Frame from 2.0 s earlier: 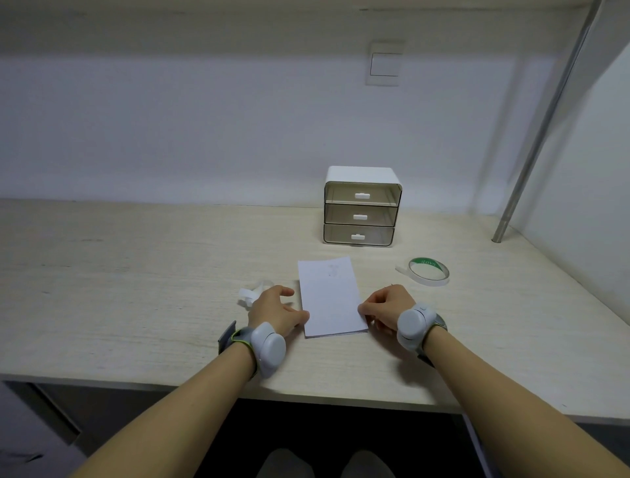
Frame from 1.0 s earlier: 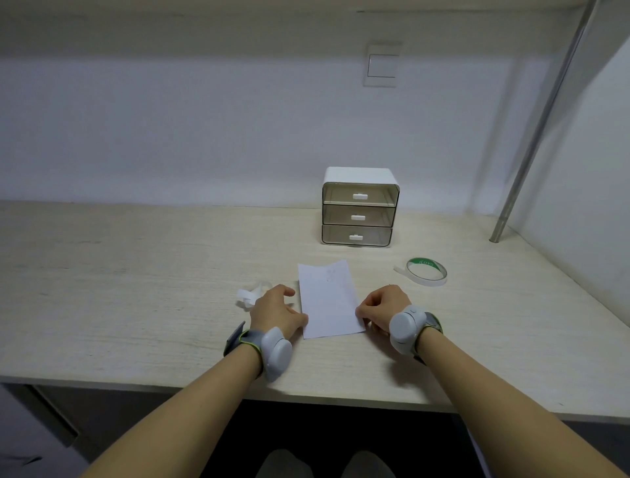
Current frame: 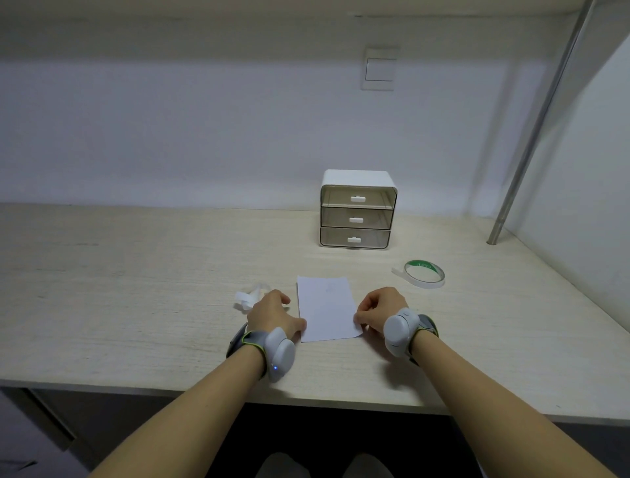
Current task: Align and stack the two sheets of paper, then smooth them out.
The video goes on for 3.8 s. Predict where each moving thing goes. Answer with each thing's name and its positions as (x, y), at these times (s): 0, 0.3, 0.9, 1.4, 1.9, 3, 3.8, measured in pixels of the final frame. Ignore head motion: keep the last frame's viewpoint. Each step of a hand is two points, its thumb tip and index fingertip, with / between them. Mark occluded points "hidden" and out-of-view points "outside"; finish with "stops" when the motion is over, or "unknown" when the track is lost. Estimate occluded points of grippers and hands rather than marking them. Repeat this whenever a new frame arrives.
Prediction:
left hand: (302, 322)/(286, 301) (302, 321)/(288, 301) (328, 324)/(322, 297) (329, 327)/(321, 283) (330, 340)/(322, 285) (326, 321)/(327, 291) (324, 352)/(324, 290)
right hand: (359, 325)/(359, 321) (360, 324)/(361, 317) (349, 315)/(348, 315) (332, 300)/(332, 279) (333, 318)/(337, 287) (338, 307)/(341, 285) (382, 306)/(375, 286)

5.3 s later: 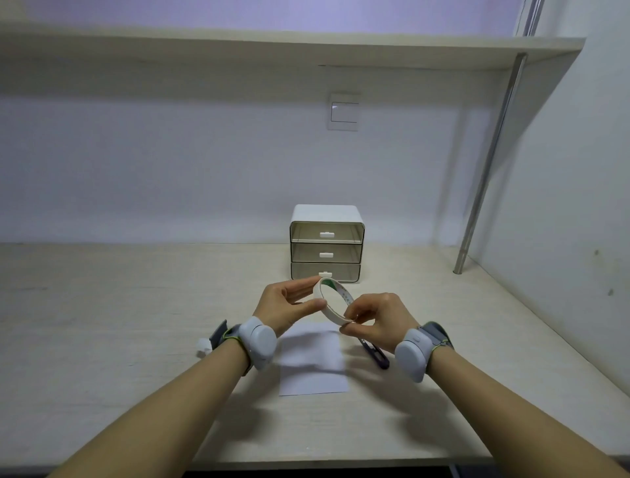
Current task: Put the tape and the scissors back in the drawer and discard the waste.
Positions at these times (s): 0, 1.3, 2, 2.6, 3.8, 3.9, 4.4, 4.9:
white tape roll with green core: (334, 301) (364, 221) (337, 233) stops
purple thread-snip scissors: (373, 351) (373, 351) (373, 351) (373, 351) (378, 327) (368, 295) (316, 238) (316, 236)
translucent drawer with white handle: (327, 233) (328, 235) (327, 248) (327, 246) (326, 244) (328, 244) (324, 247) (328, 240)
left hand: (323, 304)/(324, 278) (325, 234)/(331, 240) (320, 249)/(328, 254) (324, 247)/(331, 254) (326, 244)/(331, 250) (327, 246)/(332, 251) (329, 251)/(331, 250) (333, 249)/(335, 244)
right hand: (342, 326)/(346, 321) (369, 230)/(368, 228) (344, 230)/(342, 233) (357, 313)/(380, 311) (376, 322)/(379, 324) (366, 290)/(362, 291) (313, 230)/(312, 232) (344, 219)/(361, 238)

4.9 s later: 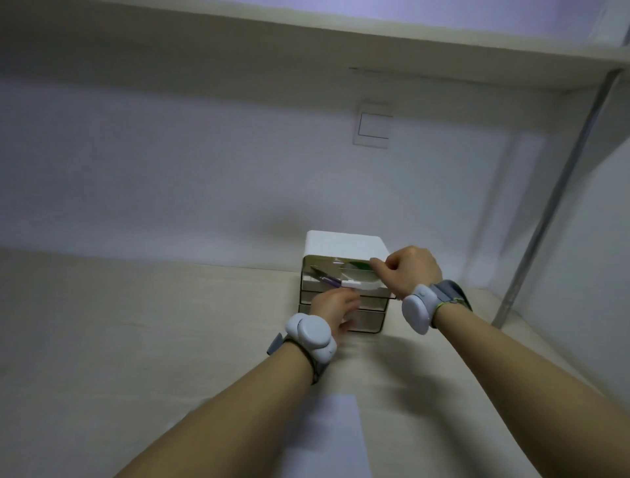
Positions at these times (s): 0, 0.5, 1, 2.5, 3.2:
crumpled white tape backing scraps: (193, 414) (193, 414) (193, 414) outside outside
left hand: (358, 297)/(362, 292) (336, 296)/(340, 281) (197, 382)/(196, 367) outside outside
right hand: (374, 259)/(395, 286) (367, 285)/(367, 291) (236, 417)/(238, 387) outside outside

